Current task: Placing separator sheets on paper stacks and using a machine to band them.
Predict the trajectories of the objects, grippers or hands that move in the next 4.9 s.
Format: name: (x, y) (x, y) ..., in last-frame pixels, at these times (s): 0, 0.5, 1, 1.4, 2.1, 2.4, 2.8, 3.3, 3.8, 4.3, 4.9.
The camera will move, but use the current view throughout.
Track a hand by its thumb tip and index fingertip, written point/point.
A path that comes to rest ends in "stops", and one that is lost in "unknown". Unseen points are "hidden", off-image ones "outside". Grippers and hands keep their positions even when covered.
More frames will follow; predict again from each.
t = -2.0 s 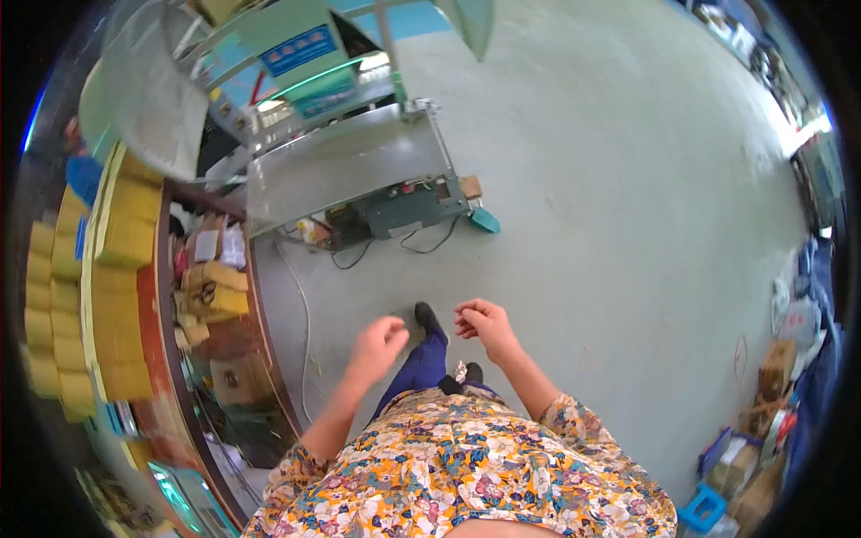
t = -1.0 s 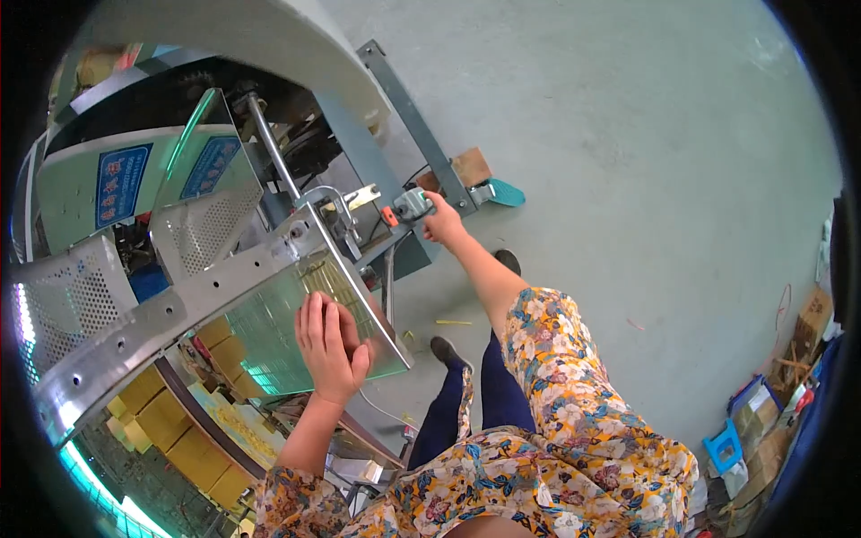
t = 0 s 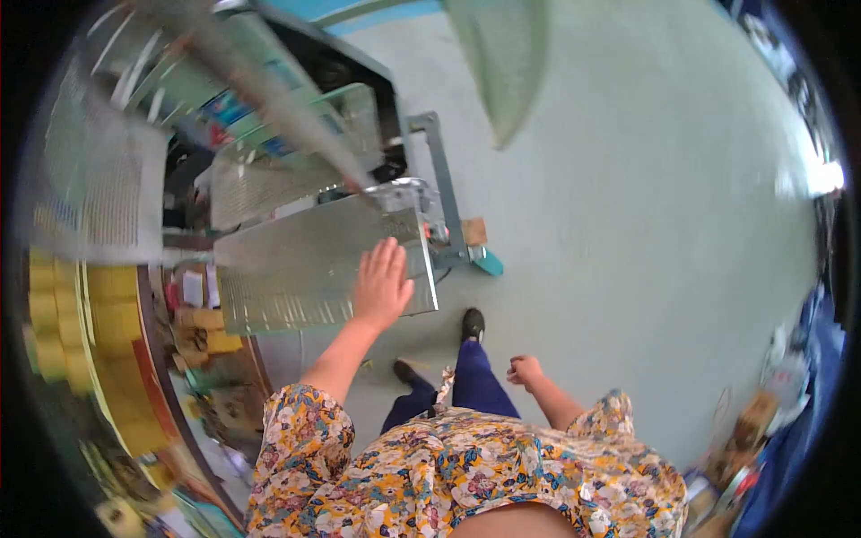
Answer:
white separator sheet: hidden hidden hidden hidden (208, 273) (215, 270) (219, 272) (217, 272) (212, 268) (196, 287) (124, 316)
white separator sheet: hidden hidden hidden hidden hidden hidden hidden hidden hidden (201, 284) (127, 312)
left hand: (407, 282)/(400, 250) (317, 427)/(310, 417) (250, 433)/(243, 424) (214, 368)/(215, 362) (206, 280)/(208, 283) (212, 277)/(217, 278) (219, 278)/(222, 279) (216, 280)/(215, 279) (208, 273)/(214, 275) (205, 302)/(192, 289) (134, 334)/(130, 322)
right hand: (512, 364)/(507, 362) (367, 368)/(363, 361) (250, 368)/(252, 368) (222, 295)/(223, 283) (214, 280)/(208, 273) (220, 283)/(214, 280) (224, 272)/(221, 265) (215, 271)/(216, 264) (215, 278)/(212, 274) (203, 291)/(208, 292) (134, 323)/(133, 315)

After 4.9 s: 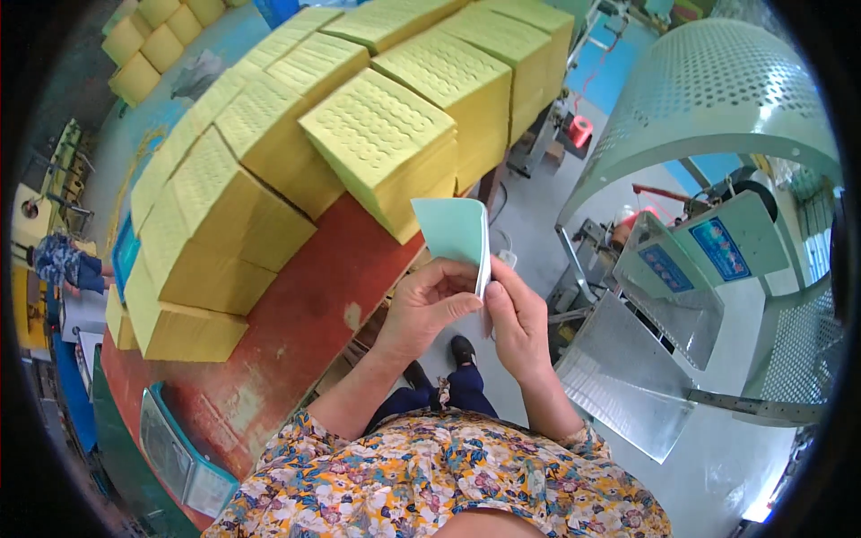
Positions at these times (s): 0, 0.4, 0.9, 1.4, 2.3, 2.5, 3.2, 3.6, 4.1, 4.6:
white separator sheet: (452, 235) (357, 260) (335, 296) (338, 246) (341, 243) (337, 248) (310, 265) (321, 280) (325, 279) (333, 294)
white separator sheet: (482, 249) (398, 253) (390, 272) (399, 236) (402, 238) (397, 243) (365, 245) (356, 250) (381, 266) (382, 252)
left hand: (477, 304)/(478, 274) (382, 300)/(388, 288) (313, 318)/(313, 327) (368, 294)/(374, 288) (370, 283)/(374, 285) (373, 285)/(376, 290) (352, 306)/(355, 304) (346, 307)/(353, 306) (343, 300)/(336, 287) (301, 295)/(315, 280)
right hand: (490, 289)/(480, 261) (406, 304)/(410, 254) (413, 291)/(415, 278) (402, 272)/(401, 253) (401, 264)/(396, 246) (403, 270)/(402, 235) (364, 311)/(374, 308) (367, 309)/(371, 308) (374, 304)/(380, 297) (376, 291)/(383, 298)

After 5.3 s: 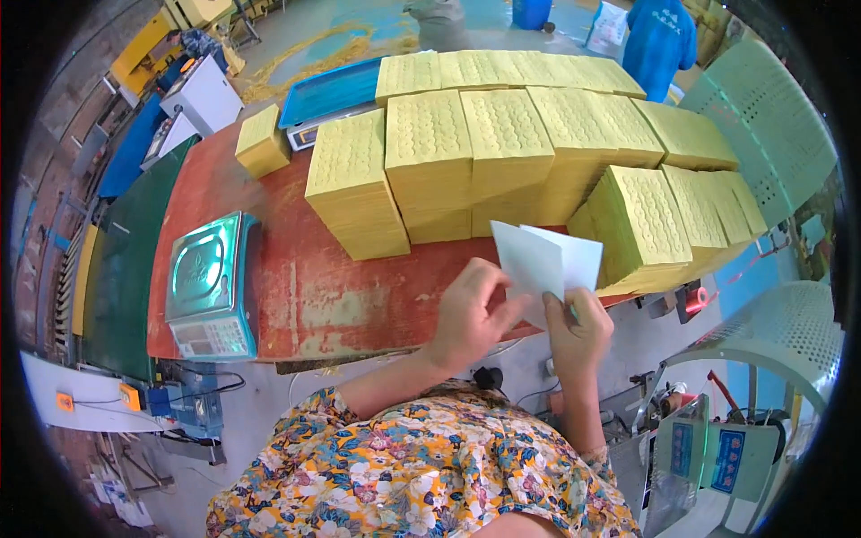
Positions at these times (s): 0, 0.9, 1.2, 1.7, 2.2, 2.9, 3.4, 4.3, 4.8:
stack of yellow paper: (354, 184) (354, 184) (354, 184) (354, 184) (354, 184) (363, 244) (378, 315) (380, 309) (344, 331)
white separator sheet: (527, 266) (400, 221) (335, 155) (361, 150) (360, 151) (354, 206) (344, 312) (341, 307) (284, 268)
white separator sheet: (579, 265) (538, 304) (484, 311) (411, 310) (423, 307) (466, 327) (471, 360) (420, 351) (419, 368)
left hand: (524, 296)/(503, 278) (365, 215)/(357, 196) (304, 145)/(301, 129) (329, 141)/(330, 135) (330, 128)/(323, 129) (367, 164)/(358, 163) (367, 259)/(374, 238) (369, 263)/(383, 239) (307, 258)/(333, 268)
right hand: (556, 299)/(565, 306) (550, 318)/(542, 305) (501, 320)/(490, 305) (423, 320)/(417, 304) (436, 317)/(429, 301) (484, 332)/(493, 281) (485, 375)/(495, 341) (413, 342)/(423, 335) (409, 379)/(423, 369)

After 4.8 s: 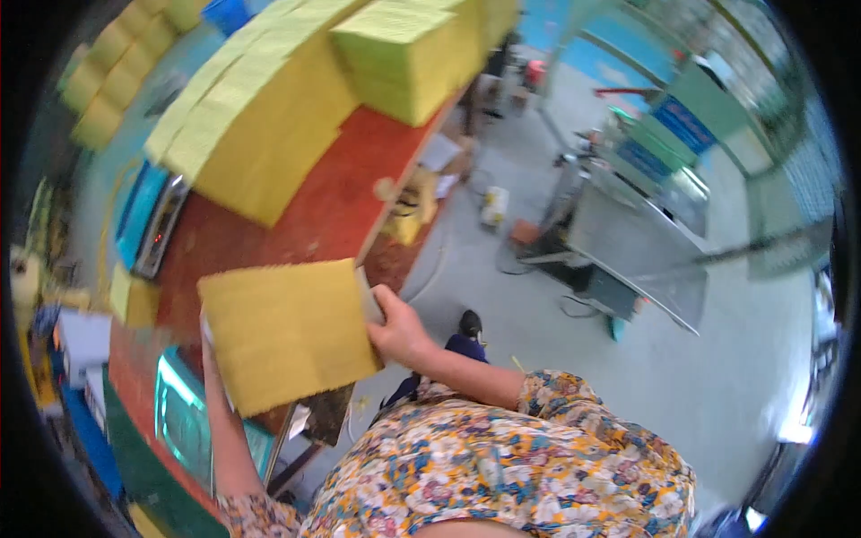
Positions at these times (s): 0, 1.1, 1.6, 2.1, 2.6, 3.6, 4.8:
stack of yellow paper: (289, 334) (672, 270) (681, 273) (685, 271) (681, 271) (676, 252) (706, 240)
white separator sheet: (209, 339) (630, 242) hidden hidden hidden hidden hidden
white separator sheet: (369, 299) (706, 276) (702, 270) (696, 283) (695, 270) hidden hidden
left hand: (213, 312)/(240, 303) (640, 241)/(635, 239) (644, 234)/(641, 241) (644, 230)/(639, 237) (641, 232)/(639, 240) (670, 225)/(655, 228) (675, 265)/(672, 254)
right hand: (372, 314)/(373, 297) (705, 293)/(705, 271) (704, 286)/(703, 274) (701, 282)/(693, 273) (698, 281)/(691, 270) (701, 268)/(691, 264) (727, 231)/(738, 208)

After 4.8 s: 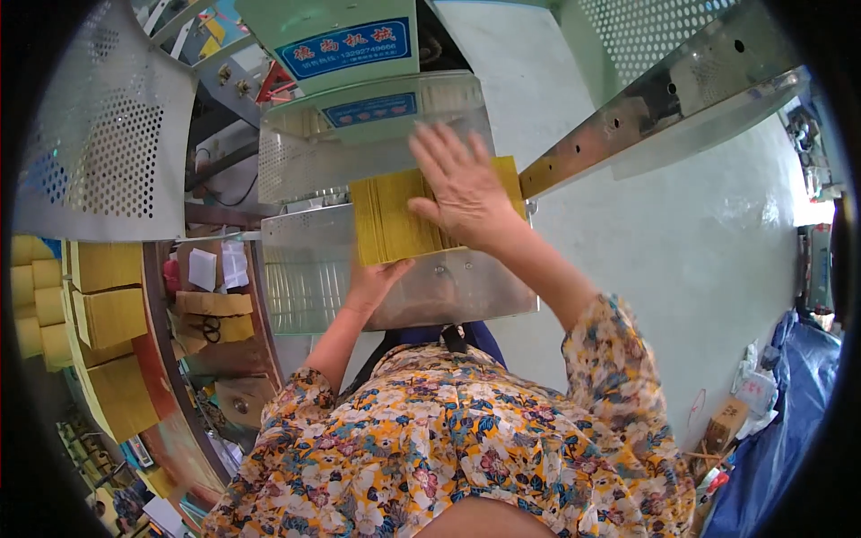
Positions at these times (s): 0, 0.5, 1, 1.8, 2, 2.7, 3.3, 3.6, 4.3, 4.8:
stack of yellow paper: (414, 218) (417, 218) (450, 207) (424, 204) (409, 246) (410, 250) (412, 196) (412, 182) (413, 183) (422, 178)
left hand: (412, 263)/(406, 245) (405, 266)/(394, 247) (409, 264)/(396, 235) (389, 255)/(380, 234) (361, 253)/(357, 244) (328, 249)/(345, 244) (338, 200)/(361, 184) (352, 184)/(359, 167) (357, 184)/(363, 172) (371, 174)/(385, 168)
right hand: (413, 203)/(421, 136) (384, 182)/(387, 118) (358, 227)/(354, 176) (477, 246)/(486, 222) (470, 240)/(481, 236) (487, 236)/(477, 232) (491, 188)/(473, 172) (481, 180)/(472, 161) (476, 180)/(466, 158) (480, 177)/(470, 165)

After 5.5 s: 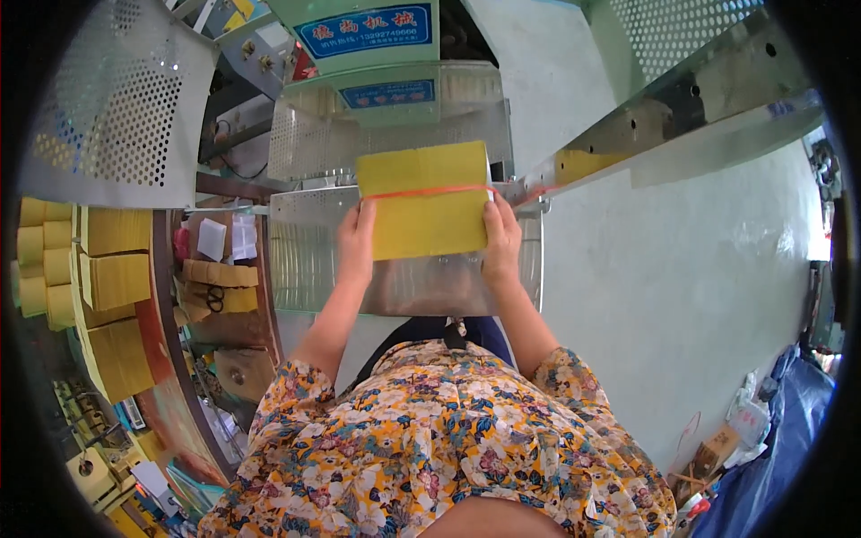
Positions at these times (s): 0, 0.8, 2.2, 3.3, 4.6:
stack of yellow paper: (425, 200) (431, 226) (734, 367) (718, 281) (722, 272)
white separator sheet: (490, 196) hidden (682, 374) hidden hidden
left hand: (371, 203)/(377, 199) (365, 218)/(360, 207) (694, 311)/(680, 317) (690, 261)/(683, 260) (588, 381)/(586, 380)
right hand: (493, 204)/(484, 189) (497, 201)/(495, 192) (687, 373)/(685, 363) (689, 299)/(682, 293) (685, 301)/(676, 302)

